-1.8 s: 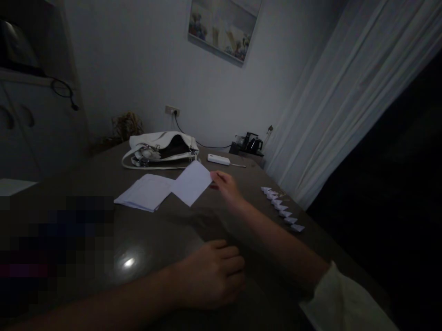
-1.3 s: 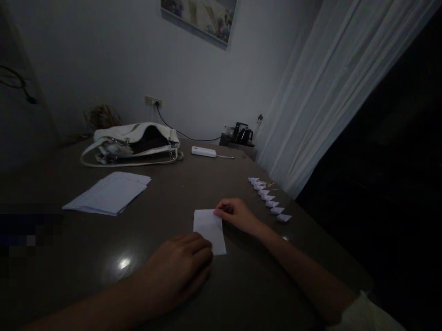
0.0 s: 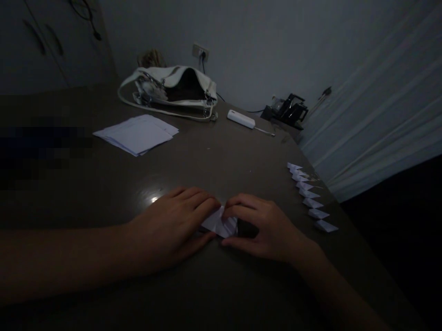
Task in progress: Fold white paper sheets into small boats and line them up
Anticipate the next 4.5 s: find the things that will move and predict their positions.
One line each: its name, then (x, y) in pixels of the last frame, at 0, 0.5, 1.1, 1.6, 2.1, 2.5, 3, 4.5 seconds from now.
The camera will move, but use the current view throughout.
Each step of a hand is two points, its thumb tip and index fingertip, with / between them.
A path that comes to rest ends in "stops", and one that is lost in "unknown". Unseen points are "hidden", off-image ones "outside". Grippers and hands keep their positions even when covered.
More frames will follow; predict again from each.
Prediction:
left hand: (213, 232)/(222, 212) (212, 233)/(220, 216) (209, 230)/(219, 220) (209, 232)/(217, 224) stops
right hand: (225, 244)/(223, 222) (228, 241)/(224, 217) (233, 237)/(228, 226) (233, 237)/(229, 228) (232, 238)/(229, 227) (232, 236)/(227, 226) (230, 237)/(221, 211) (232, 228)/(223, 211)

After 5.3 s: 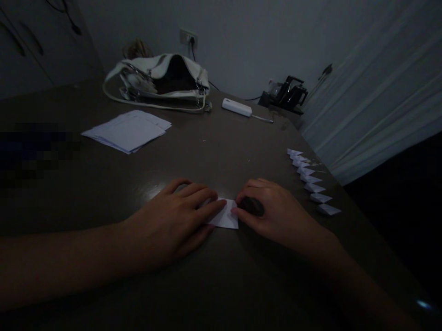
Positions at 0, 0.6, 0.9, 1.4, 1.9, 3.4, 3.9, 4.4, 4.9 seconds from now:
white paper sheet: (223, 214) (221, 219) (214, 220) (221, 208) (218, 213) (217, 203) stops
left hand: (212, 224)/(227, 209) (213, 217)/(218, 215) (210, 200)/(212, 208) (218, 213)/(219, 205) (216, 206)/(219, 203) (209, 222)/(216, 220) (206, 221)/(220, 213) stops
right hand: (235, 210)/(238, 207) (221, 249)/(222, 208) (230, 221)/(223, 199) (231, 203)/(228, 188) (226, 206)/(222, 202) (227, 218)/(227, 221) (239, 200)/(240, 200) (228, 220)/(231, 216) (242, 194)/(246, 196)

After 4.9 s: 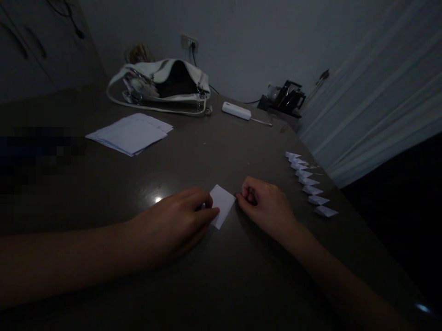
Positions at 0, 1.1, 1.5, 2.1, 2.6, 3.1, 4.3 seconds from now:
white paper sheet: (220, 206) (221, 207) (223, 208) (221, 211) (219, 224) (221, 226) (222, 226)
left hand: (208, 222)/(221, 215) (206, 226)/(219, 228) (206, 224)/(218, 227) (211, 207)/(213, 190) (199, 214)/(216, 220) (208, 235)/(217, 227) (212, 232)/(215, 231)
right hand: (242, 196)/(246, 198) (237, 195)/(232, 187) (231, 201)/(235, 177) (227, 207)/(224, 203) (237, 217)/(229, 221) (240, 222)/(227, 227) (235, 224)/(224, 226)

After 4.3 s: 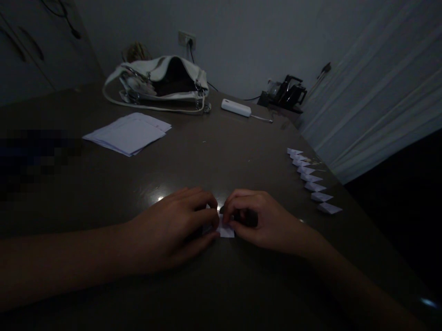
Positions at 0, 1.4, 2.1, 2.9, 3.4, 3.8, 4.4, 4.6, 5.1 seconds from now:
left hand: (212, 232)/(216, 231) (213, 227)/(213, 229) (215, 232)/(218, 223) (211, 216)/(214, 223) (212, 213)/(216, 220) (216, 217)/(217, 220) (205, 216)/(205, 231) (215, 216)/(216, 223) (213, 240)/(226, 243)
right hand: (236, 224)/(225, 226) (242, 218)/(223, 223) (227, 225)/(226, 216) (232, 220)/(219, 218) (225, 216)/(222, 218) (230, 206)/(226, 211) (223, 216)/(222, 217) (230, 210)/(229, 212) (238, 212)/(233, 215)

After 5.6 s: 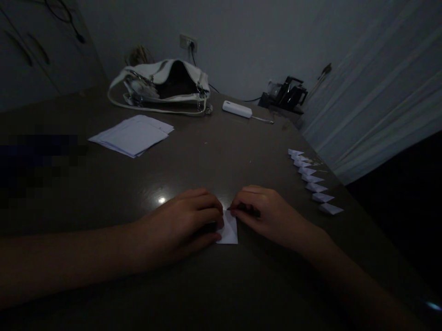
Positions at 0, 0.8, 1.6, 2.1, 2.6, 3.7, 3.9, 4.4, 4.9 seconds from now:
right hand: (236, 211)/(235, 212) (240, 248)/(245, 244) (242, 230)/(243, 231) (242, 230)/(241, 230) (242, 234)/(242, 237) (241, 229)/(238, 230) (239, 228)/(239, 230) (238, 215)/(239, 220) (236, 210)/(239, 213)

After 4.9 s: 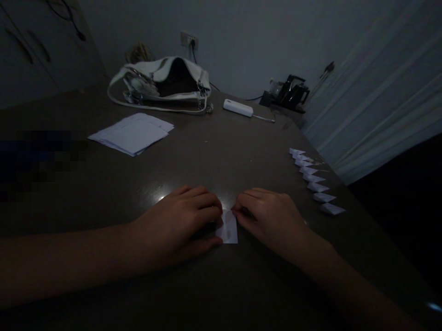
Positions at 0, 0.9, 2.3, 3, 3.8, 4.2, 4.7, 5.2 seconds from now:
left hand: (217, 236)/(222, 227) (217, 237)/(222, 227) (213, 221)/(220, 211) (215, 220)/(207, 211) (215, 230)/(218, 235) (213, 236)/(221, 242) stops
right hand: (237, 209)/(240, 212) (241, 203)/(241, 205) (222, 271)/(231, 220) (233, 222)/(226, 216) (232, 220)/(228, 217) (232, 220)/(227, 218) stops

